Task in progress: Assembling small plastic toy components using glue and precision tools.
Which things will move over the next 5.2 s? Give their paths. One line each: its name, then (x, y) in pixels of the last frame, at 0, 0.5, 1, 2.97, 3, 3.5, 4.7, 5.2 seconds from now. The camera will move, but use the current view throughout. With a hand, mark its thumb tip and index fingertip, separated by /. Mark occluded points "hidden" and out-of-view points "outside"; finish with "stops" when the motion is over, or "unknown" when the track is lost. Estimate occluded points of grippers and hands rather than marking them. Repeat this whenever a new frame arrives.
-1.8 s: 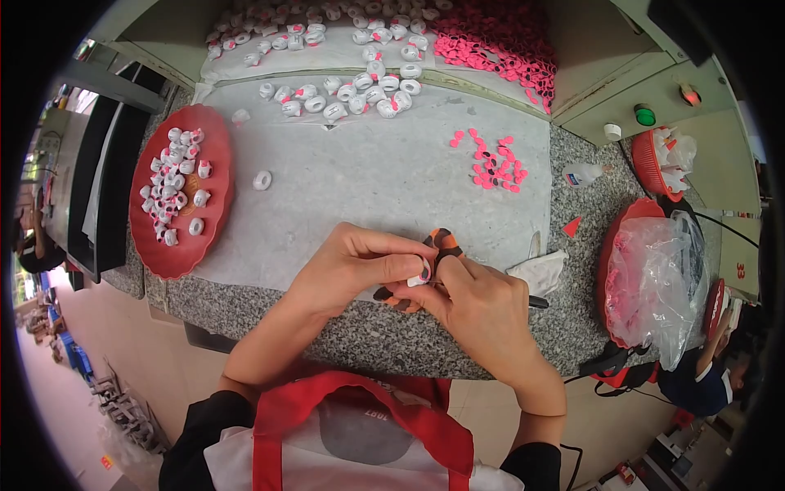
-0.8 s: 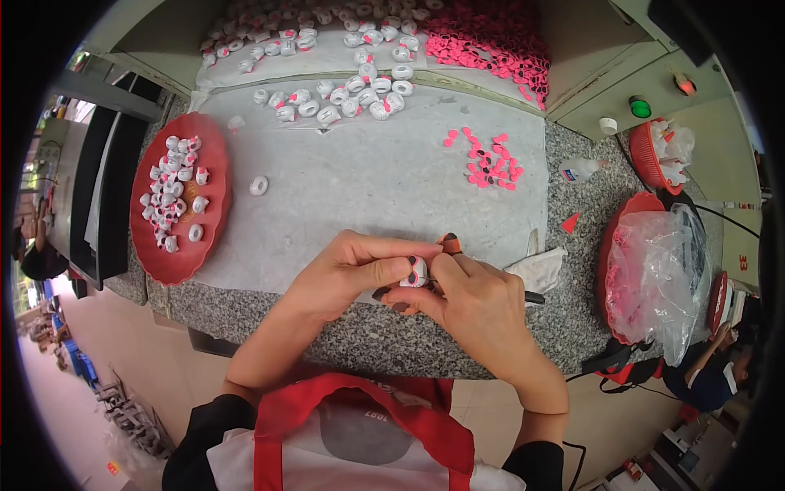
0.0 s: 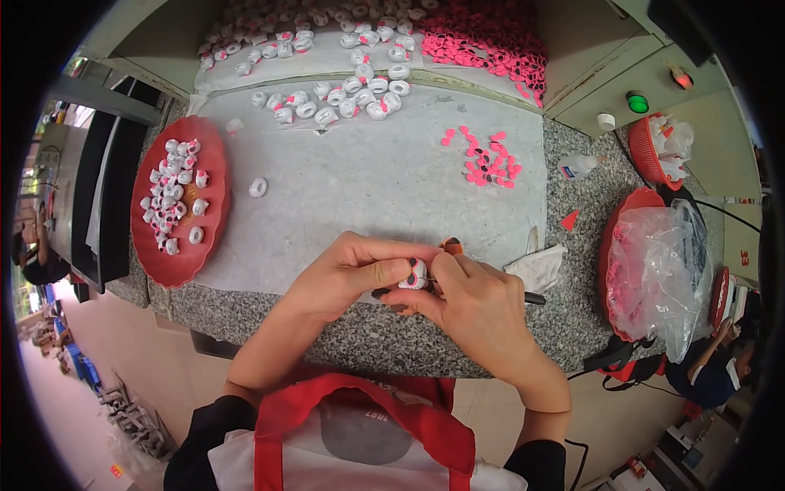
orange and black striped cloth: (450, 248) (399, 308) stops

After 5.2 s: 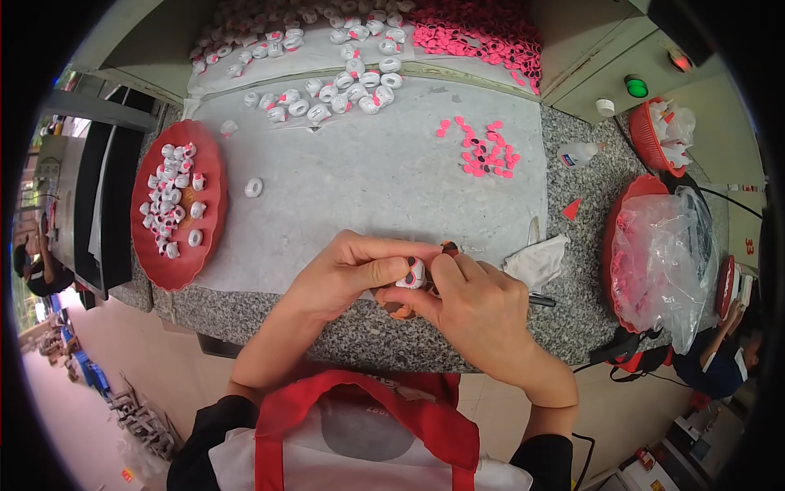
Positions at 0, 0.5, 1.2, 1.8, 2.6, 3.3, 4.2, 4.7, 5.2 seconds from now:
white and pink plastic toy piece: (412, 274) (412, 274) (412, 275) (413, 275) (413, 274) (414, 271) (414, 273) (403, 242) (398, 234)
orange and black striped cloth: (399, 309) (398, 308) (398, 309) (397, 309) (397, 308) (395, 305) (395, 307) (413, 268) (429, 215)
black tweezers: (535, 300) (537, 300) (537, 302) (537, 302) (535, 305) (535, 305) (536, 305) (513, 322) (493, 336)
left hand: (404, 264)/(425, 253) (404, 265)/(424, 254) (405, 267)/(426, 256) (404, 265)/(427, 256) (405, 263)/(428, 255) (410, 260)/(433, 252) (407, 264)/(430, 255) (391, 229)/(415, 217) (399, 252)/(406, 207)
right hand: (401, 298)/(451, 284) (401, 297)/(453, 290) (401, 298)/(453, 289) (399, 298)/(454, 287) (399, 299)/(454, 288) (401, 302)/(452, 293) (401, 297)/(453, 286) (424, 301)/(467, 290) (477, 363)/(491, 314)

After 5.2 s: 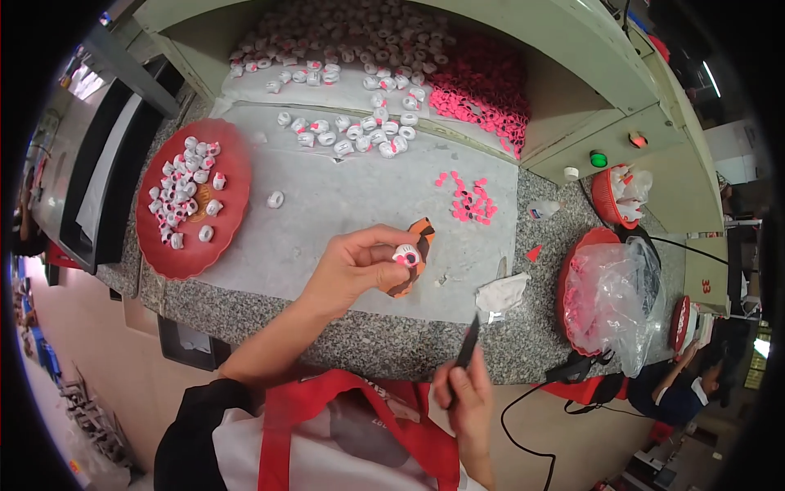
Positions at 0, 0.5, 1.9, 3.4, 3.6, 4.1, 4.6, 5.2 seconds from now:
white and pink plastic toy piece: (406, 257) (416, 274) (413, 286) hidden (643, 93) hidden hidden hidden
black tweezers: (465, 352) (544, 286) stops
left hand: (406, 270)/(413, 237) (415, 283)/(421, 257) (405, 283)/(421, 266) (391, 312)/(392, 284) (422, 305)/(426, 279) (359, 304)/(358, 261) (340, 315)/(348, 295) (344, 310)/(347, 289)
right hand: (455, 370)/(465, 332) (467, 302)/(475, 267) (429, 285)/(428, 265) (580, 54)/(570, 52) (647, 83)/(638, 83) unknown

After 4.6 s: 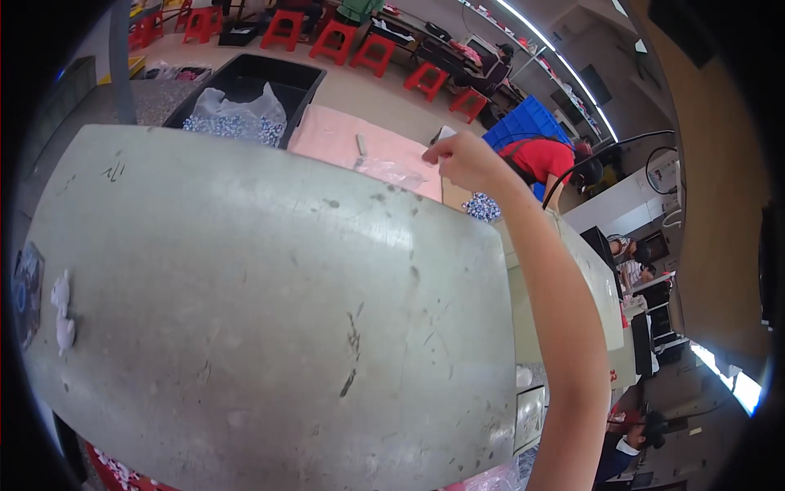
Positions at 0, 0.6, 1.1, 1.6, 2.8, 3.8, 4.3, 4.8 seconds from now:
orange and black striped cloth: (317, 481) (317, 481) (317, 481) (317, 481) (317, 481) outside outside hidden
small glue bottle: (410, 460) (410, 460) (410, 460) (410, 460) (410, 460) (410, 460) (410, 460) (421, 446)
clear plastic bag: (390, 173) (390, 173) (390, 173) (332, 155) hidden hidden hidden hidden
right hand: (447, 164)/(430, 157) (414, 195)/(405, 196) (384, 130)/(379, 126) (379, 214)/(404, 217) outside outside outside (412, 433)/(436, 416)

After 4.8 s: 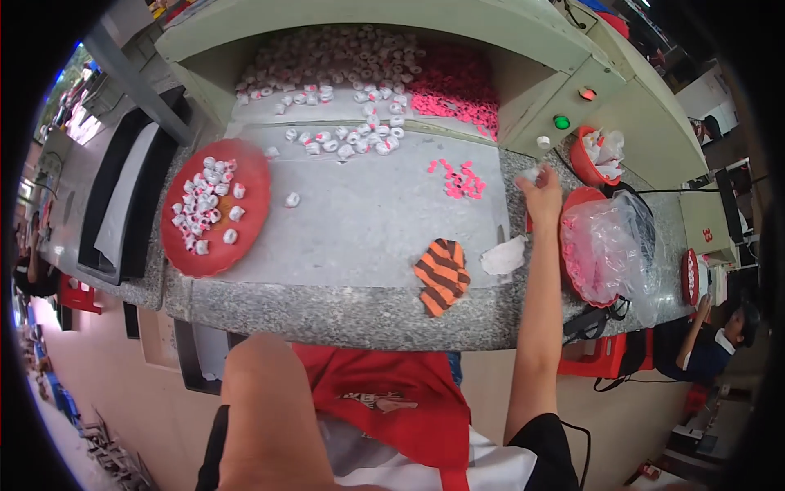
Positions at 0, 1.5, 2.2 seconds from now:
orange and black striped cloth: (442, 275) (538, 239) (538, 240)
small glue bottle: (531, 177) (544, 312) (485, 234)
left hand: (390, 452)/(406, 435) (526, 220)/(530, 194) (357, 169)/(361, 153)
right hand: (521, 174)/(540, 162) (525, 322)/(546, 263) (476, 249)/(478, 221)

